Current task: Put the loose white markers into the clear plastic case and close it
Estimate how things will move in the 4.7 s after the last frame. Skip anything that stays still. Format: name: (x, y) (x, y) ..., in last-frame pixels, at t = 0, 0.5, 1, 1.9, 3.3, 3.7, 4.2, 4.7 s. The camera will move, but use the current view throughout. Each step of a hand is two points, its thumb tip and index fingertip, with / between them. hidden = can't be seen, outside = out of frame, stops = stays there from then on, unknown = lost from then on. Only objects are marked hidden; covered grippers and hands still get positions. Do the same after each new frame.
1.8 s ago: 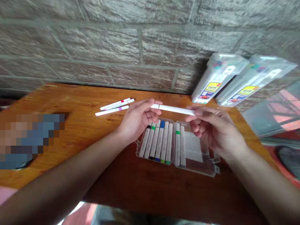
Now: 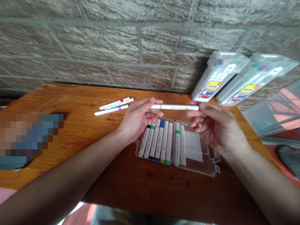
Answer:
white marker with brown end: (174, 107) (178, 105) (181, 108) (181, 111) (177, 112) (178, 112) (177, 115) (178, 120)
left hand: (158, 98)/(162, 102) (159, 102)/(167, 98) (164, 106)/(172, 101) (164, 109)/(168, 108) (170, 115)/(167, 111) (174, 116)/(167, 112) (172, 118)/(170, 114) (173, 121)/(172, 119)
right hand: (197, 105)/(191, 104) (199, 103)/(196, 105) (200, 104)/(196, 104) (202, 104)/(198, 106) (187, 111)/(190, 110) (185, 113)/(190, 109) (181, 118)/(187, 114) (178, 123)/(183, 122)

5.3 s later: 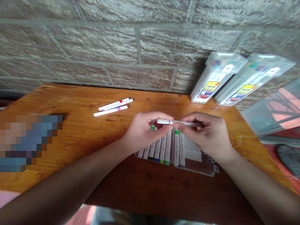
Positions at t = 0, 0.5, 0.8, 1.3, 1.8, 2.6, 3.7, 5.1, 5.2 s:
white marker with brown end: (180, 123) (179, 123) (179, 123) (179, 124) (179, 123) (176, 119) (171, 112) stops
left hand: (174, 127)/(174, 122) (172, 125)/(174, 123) (172, 126)/(174, 123) (172, 128)/(173, 124) (172, 127)/(174, 123) (171, 119)/(169, 116) (162, 110)/(163, 108) (161, 108)/(164, 107) (160, 108)/(163, 108)
right hand: (175, 126)/(180, 127) (174, 126)/(180, 127) (174, 125)/(180, 127) (174, 125)/(180, 127) (173, 125)/(179, 127) (176, 121)/(177, 118) (191, 110)/(187, 110) (196, 107)/(188, 105) (196, 106)/(188, 105)

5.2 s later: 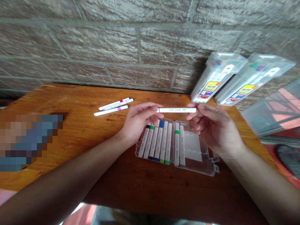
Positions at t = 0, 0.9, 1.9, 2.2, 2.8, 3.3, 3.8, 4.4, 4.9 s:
white marker with brown end: (172, 110) (173, 110) (184, 110) (184, 110) (184, 111) (184, 110) (181, 109) (178, 110) (177, 111)
left hand: (161, 108)/(164, 107) (161, 107)/(164, 107) (174, 119)/(177, 106) (173, 118)/(175, 106) (169, 110)/(173, 108) (171, 114)/(172, 107) (165, 108)/(166, 107) (168, 113)/(165, 111) (168, 113)/(165, 111)
right hand: (197, 106)/(188, 105) (194, 106)/(189, 106) (200, 104)/(197, 104) (199, 104)/(197, 104) (202, 102)/(198, 103) (203, 101)/(200, 103) (201, 101)/(199, 105) (199, 103)/(195, 107) (197, 104)/(194, 108)

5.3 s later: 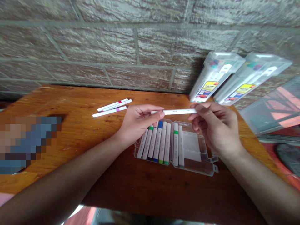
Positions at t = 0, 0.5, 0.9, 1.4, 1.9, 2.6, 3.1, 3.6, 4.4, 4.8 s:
white marker with brown end: (175, 112) (176, 118) (178, 120) (178, 126) (179, 126) (175, 124) (171, 119) (166, 113) (165, 113) (165, 115)
left hand: (168, 115)/(165, 110) (171, 118)/(169, 114) (172, 121)/(170, 117) (173, 127)/(174, 127) (174, 129)/(174, 128) (174, 124)/(171, 123) (166, 113)/(165, 115) (159, 106)/(158, 108) (158, 106)/(156, 107) (159, 106)/(157, 105)
right hand: (196, 105)/(192, 109) (180, 118)/(182, 119) (177, 122)/(177, 120) (171, 133)/(173, 130) (171, 132)/(173, 129) (174, 127)/(173, 125) (178, 122)/(174, 117) (184, 119)/(177, 114) (188, 124)/(180, 113) (183, 120)/(175, 117)

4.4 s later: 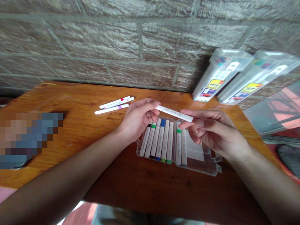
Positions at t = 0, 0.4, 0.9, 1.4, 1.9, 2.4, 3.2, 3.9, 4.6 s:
white marker with brown end: (169, 111) (169, 114) (171, 118) (188, 142) (185, 142) (185, 142) (185, 142) (184, 138) (182, 128)
left hand: (162, 104)/(159, 105) (162, 104)/(161, 103) (176, 110)/(173, 106) (191, 148)/(211, 140) (191, 146)/(206, 140) (192, 148)/(203, 141) (193, 147)/(204, 141) (192, 146)/(204, 136) (186, 136)/(190, 126)
right hand: (193, 123)/(185, 112) (188, 119)/(179, 115) (173, 132)/(173, 129) (178, 134)/(175, 131) (177, 134)/(176, 129) (180, 131)/(176, 129) (179, 131)/(176, 130) (178, 134)/(175, 133) (178, 132)/(174, 130)

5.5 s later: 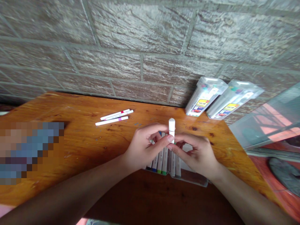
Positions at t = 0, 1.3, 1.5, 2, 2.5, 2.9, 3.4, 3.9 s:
white marker with brown end: (172, 133) (185, 131) (183, 132) (178, 151) (173, 145) (174, 146) (174, 148) (181, 168)
left hand: (174, 139)/(173, 134) (170, 138)/(173, 131) (169, 140)/(173, 130) (169, 142)/(176, 143) (172, 143)/(178, 141) (171, 144)/(179, 141) (172, 143)/(179, 142) (180, 159)/(191, 158)
right hand: (170, 147)/(168, 142) (178, 123)/(184, 133) (177, 125)/(181, 133) (171, 139)/(165, 142) (178, 132)/(169, 127) (178, 133)/(170, 129) (177, 132)/(169, 130) (172, 136)/(168, 132)

